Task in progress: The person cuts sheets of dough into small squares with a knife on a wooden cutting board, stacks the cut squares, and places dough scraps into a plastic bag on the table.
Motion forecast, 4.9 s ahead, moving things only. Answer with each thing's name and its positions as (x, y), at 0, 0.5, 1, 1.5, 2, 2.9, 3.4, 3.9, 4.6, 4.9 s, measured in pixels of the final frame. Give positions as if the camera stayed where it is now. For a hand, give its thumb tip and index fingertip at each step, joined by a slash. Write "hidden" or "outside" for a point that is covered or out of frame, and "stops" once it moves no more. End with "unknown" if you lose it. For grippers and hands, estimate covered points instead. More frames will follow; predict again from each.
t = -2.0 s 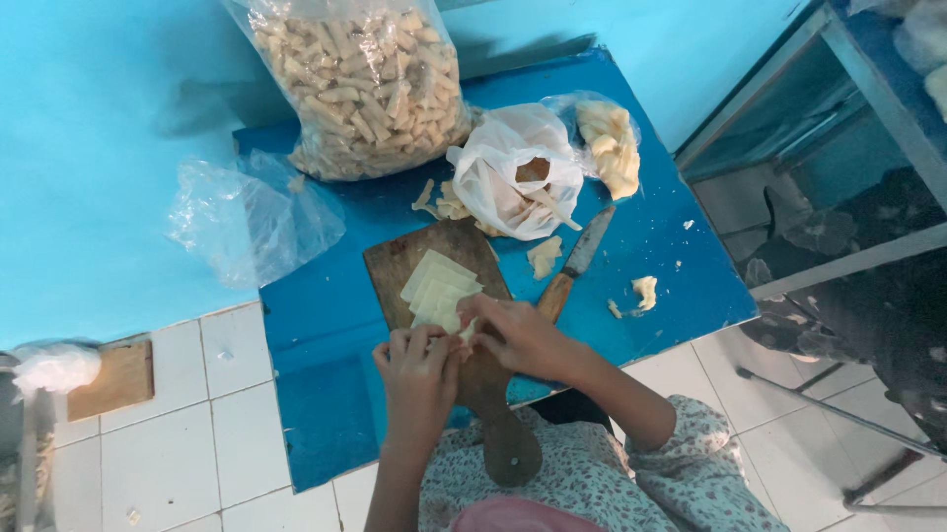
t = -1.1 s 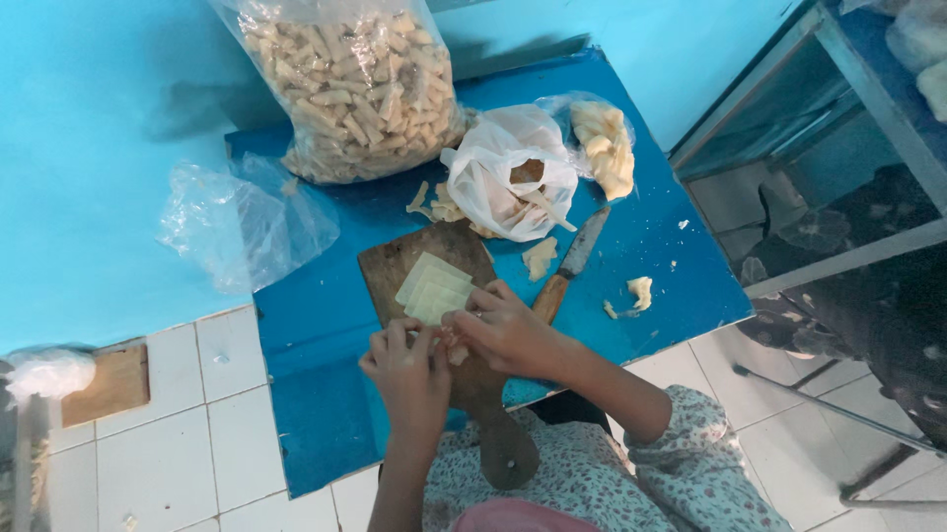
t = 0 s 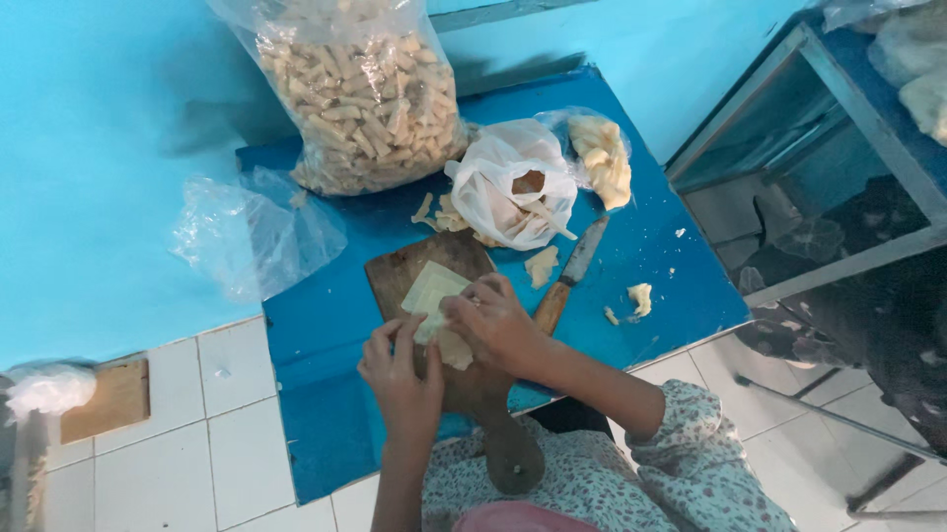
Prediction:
small white plastic spoon: (550, 222) (550, 222) (550, 222) (537, 202) (529, 217) (503, 309) (474, 337) (555, 207) (542, 212) (542, 212)
square dough wrapper: (431, 327) (455, 298) hidden hidden hidden hidden hidden hidden hidden hidden
left hand: (435, 343)/(421, 316) (456, 342)/(416, 313) (438, 340)/(415, 322) (445, 346)/(426, 327) (446, 347)/(429, 329) (447, 360)/(435, 355) (441, 354)/(426, 344) (445, 356)/(447, 347) (457, 356)/(452, 344) (455, 354)/(447, 335)
right hand: (451, 328)/(445, 307) (467, 307)/(469, 256) outside (557, 233)/(551, 206) (542, 199)/(548, 183) (528, 296)/(542, 276) (510, 352)/(510, 346) (574, 208)/(590, 197) (484, 336)/(486, 306) (466, 351)/(469, 324)

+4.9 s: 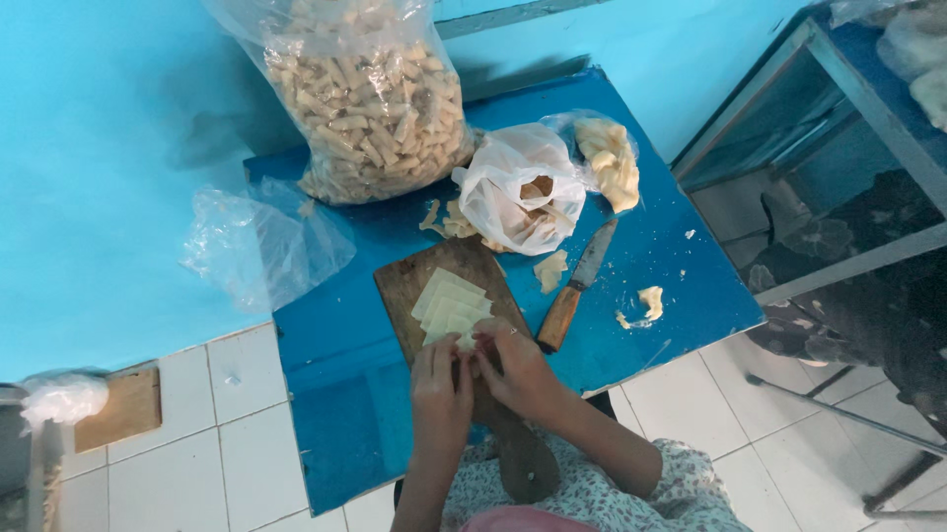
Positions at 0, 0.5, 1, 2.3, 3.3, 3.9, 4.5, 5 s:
square dough wrapper: (466, 344) (462, 345) (465, 345) (454, 338) (446, 330) (445, 325) (454, 177) hidden
left hand: (465, 359)/(456, 340) (467, 372)/(463, 351) (459, 359)/(461, 346) (452, 355)/(450, 346) (441, 348)/(437, 334) (438, 338)/(430, 316) (442, 336)/(420, 314) (441, 336)/(418, 319)
right hand: (475, 356)/(478, 329) (481, 369)/(468, 337) (482, 357)/(474, 329) (468, 342)/(453, 310) (464, 347)/(444, 326) (458, 338)/(442, 318) (475, 197)/(478, 133) (492, 97)/(498, 70)

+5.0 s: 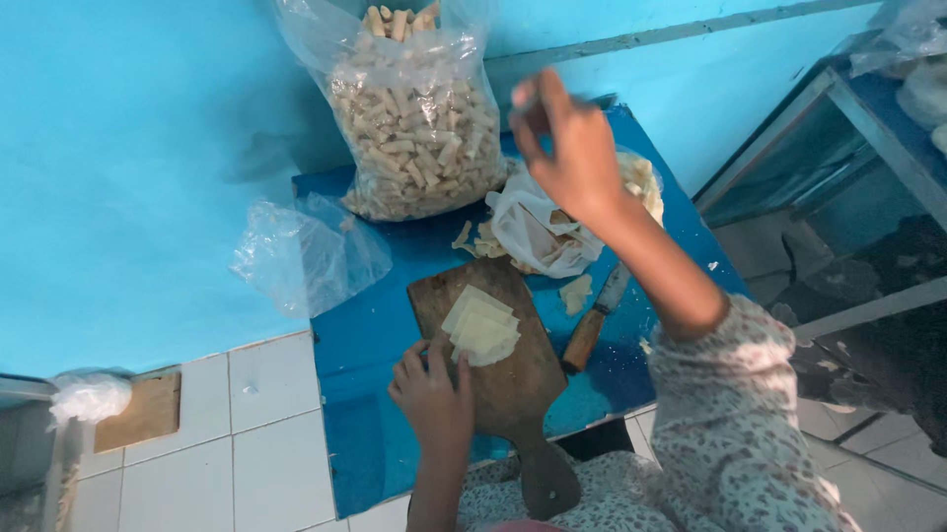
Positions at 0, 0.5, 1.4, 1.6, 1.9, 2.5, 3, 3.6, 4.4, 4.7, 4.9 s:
small white plastic spoon: (574, 239) (584, 232) (600, 229) (588, 254) (519, 325) (511, 329) (549, 287) (576, 238) stops
left hand: (462, 354)/(441, 336) (475, 363)/(450, 349) (468, 362)/(453, 359) (470, 360)/(461, 364) (466, 361)/(452, 351) (460, 353)/(451, 345) (460, 357)/(456, 343) (472, 360)/(470, 337) (479, 357)/(476, 342) (480, 359)/(476, 353) (482, 375)/(475, 351)
right hand: (526, 128)/(534, 105) (588, 242)/(595, 223) (617, 223)/(639, 210) (611, 254)/(630, 237) (547, 312)/(559, 295) (546, 342)/(547, 337) (579, 287)/(592, 278) (521, 342)/(527, 312) (491, 361)/(489, 331) (501, 365)/(491, 342) (495, 361)/(485, 339)

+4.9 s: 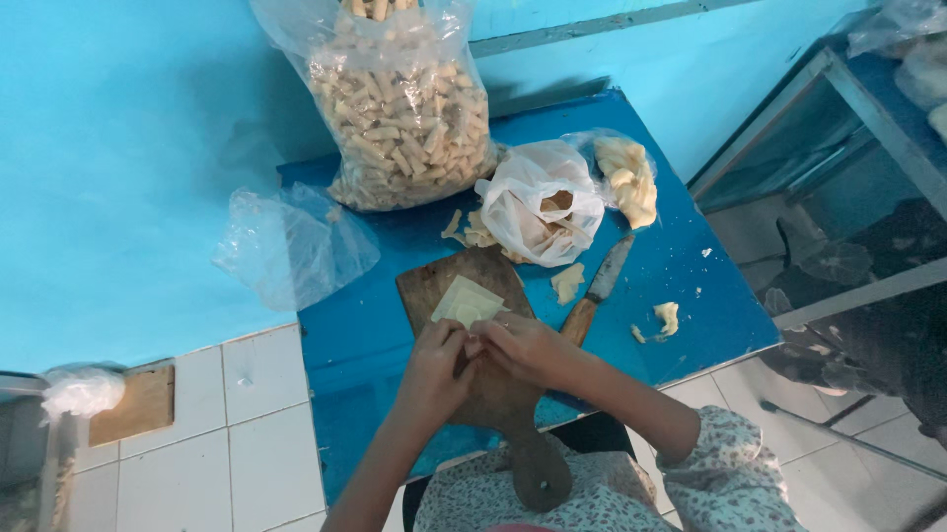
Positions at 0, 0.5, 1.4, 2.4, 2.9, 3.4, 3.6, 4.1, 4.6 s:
square dough wrapper: (472, 330) (474, 331) (465, 324) (465, 326) (462, 326) (459, 326) (460, 324) (458, 320) (452, 319)
left hand: (475, 365)/(467, 341) (470, 358)/(473, 343) (462, 342)/(465, 334) (467, 347)/(460, 342) (461, 350)/(460, 340) (456, 348)/(457, 335) (459, 345)/(456, 337) (453, 345)/(454, 335) (451, 345)/(456, 325)
right hand: (487, 351)/(477, 329) (493, 354)/(480, 335) (486, 334)/(465, 303) (476, 336)/(468, 298) (475, 340)/(462, 315) (480, 333)/(464, 297) (476, 339)/(462, 314) (479, 331)/(458, 299) (472, 341)/(457, 316)

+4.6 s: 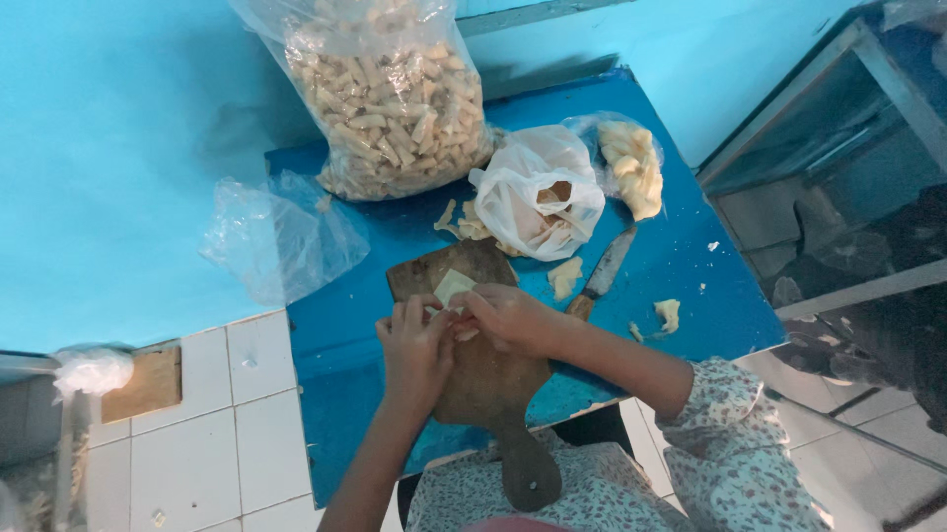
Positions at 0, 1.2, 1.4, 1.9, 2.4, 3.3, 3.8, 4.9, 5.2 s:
small white plastic spoon: (564, 219) (564, 219) (564, 219) (564, 219) (564, 219) (558, 191) (571, 194) (582, 200) (578, 214)
square dough wrapper: (448, 310) (441, 301) (439, 297) (449, 284) hidden hidden hidden hidden hidden
left hand: (448, 335)/(453, 316) (439, 313)/(437, 302) (438, 311)/(430, 294) (448, 313)/(419, 284) (454, 316)/(430, 292) (468, 333)/(445, 310) (460, 334)/(435, 313) (439, 317)/(429, 314) (438, 315)/(429, 308)
right hand: (469, 331)/(454, 307) (465, 325)/(447, 301) (458, 303)/(449, 276) (457, 292)/(465, 235) outside (573, 201)/(571, 180) (590, 192)/(603, 179) (601, 193)/(616, 178) (602, 209)/(619, 193)

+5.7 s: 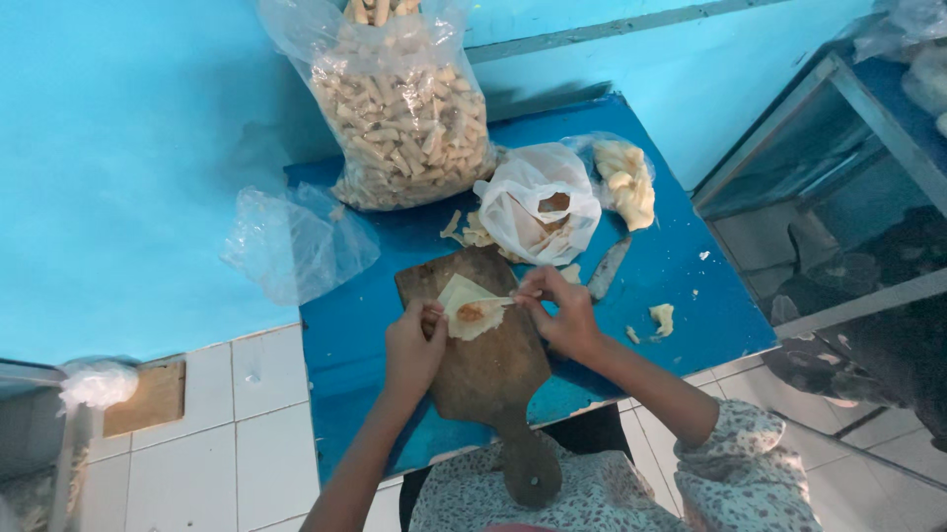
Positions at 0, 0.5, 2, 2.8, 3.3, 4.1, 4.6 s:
small white plastic spoon: (494, 304) (538, 266) (569, 229) stops
square dough wrapper: (469, 315) (472, 315) (462, 306) (464, 302) (463, 298) stops
left hand: (444, 316)/(436, 309) (447, 315)/(443, 302) (471, 336)/(470, 326) (473, 344)/(472, 319) (464, 328)/(462, 317) (466, 334)/(458, 318) (464, 342)/(458, 316)
right hand: (520, 298)/(527, 285) (562, 267)/(577, 258) (482, 317)/(483, 282) (487, 324)/(480, 286) (481, 321)/(471, 290) (481, 314)/(465, 277) (478, 312)/(466, 273)

